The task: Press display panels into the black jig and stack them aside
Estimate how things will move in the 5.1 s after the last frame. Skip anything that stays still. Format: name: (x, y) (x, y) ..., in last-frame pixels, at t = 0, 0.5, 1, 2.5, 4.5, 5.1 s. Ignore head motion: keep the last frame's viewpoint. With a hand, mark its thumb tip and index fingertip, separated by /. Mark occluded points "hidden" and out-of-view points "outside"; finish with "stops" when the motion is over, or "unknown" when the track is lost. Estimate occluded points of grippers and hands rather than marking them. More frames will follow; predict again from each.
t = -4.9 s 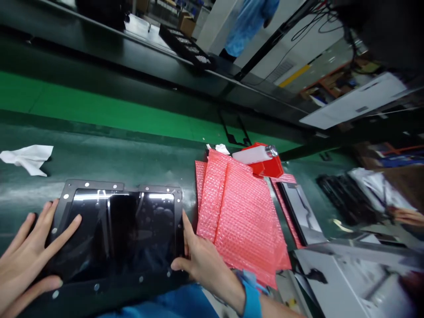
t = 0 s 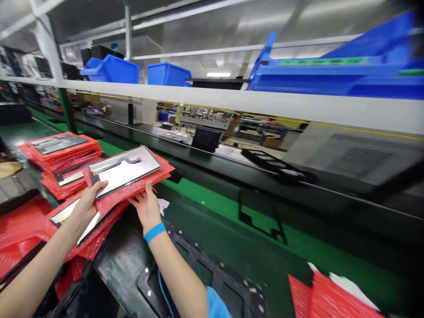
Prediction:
stack of silver-backed display panels: (125, 170) (228, 203) (292, 254) (274, 246) hidden (268, 235)
bunch of red bubble-wrap sleeves: (136, 186) (248, 167) (327, 227) (333, 215) hidden hidden
left hand: (109, 183)/(109, 180) (190, 194)/(185, 176) (291, 219)/(283, 205) (301, 217)/(316, 185) unknown
right hand: (149, 185)/(140, 183) (237, 201)/(244, 195) (315, 261)/(322, 251) (301, 247)/(315, 238) unknown

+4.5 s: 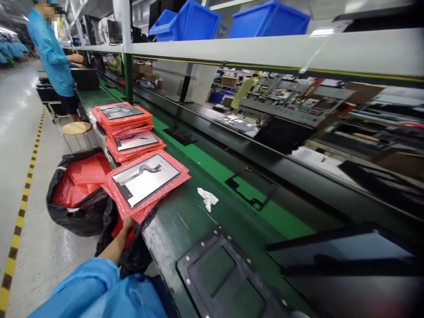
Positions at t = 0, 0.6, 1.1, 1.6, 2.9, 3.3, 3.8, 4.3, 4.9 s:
stack of silver-backed display panels: hidden (413, 317) (359, 275) (346, 257) (347, 252) (344, 250) (339, 248) (333, 243) (332, 245)

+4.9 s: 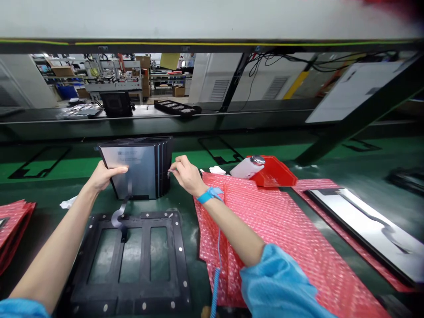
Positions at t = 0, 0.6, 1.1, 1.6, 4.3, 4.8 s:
stack of silver-backed display panels: (135, 169) (135, 168) (135, 167) (136, 168) hidden (115, 172)
thin black plastic frame: (40, 163) (40, 163) (40, 163) (40, 163) outside (52, 141)
left hand: (127, 170)/(125, 163) (126, 170)/(125, 162) (127, 169)/(125, 163) (127, 170)/(125, 163) (2, 167)/outside (25, 153)/(25, 149)

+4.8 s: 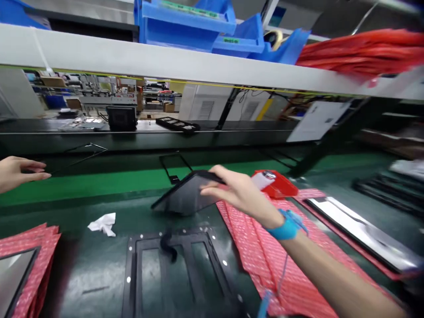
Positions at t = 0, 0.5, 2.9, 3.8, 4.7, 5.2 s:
stack of silver-backed display panels: (189, 194) (303, 257) (289, 251) stops
thin black plastic frame: (76, 157) (171, 268) hidden hidden hidden hidden
black display panel: hidden hidden (180, 277) (186, 288) (181, 288) (175, 285)
left hand: (48, 170)/(43, 165) (119, 299)/(132, 270) (144, 303)/(142, 262) (131, 290)/(140, 263) (139, 303)/(145, 271) (145, 272)/(142, 240)
right hand: (204, 190)/(214, 184) (334, 266)/(325, 263) unknown

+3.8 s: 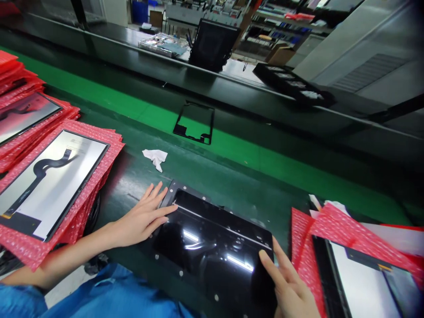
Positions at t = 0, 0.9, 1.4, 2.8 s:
black display panel: (212, 252) (206, 247) (201, 241) (206, 244)
left hand: (162, 216)/(178, 205) (163, 226)/(179, 212) (177, 212)/(185, 188) (169, 241)/(174, 208)
right hand: (260, 245)/(271, 238) (270, 257)/(265, 252) (275, 259)/(255, 229) (248, 248)/(247, 224)

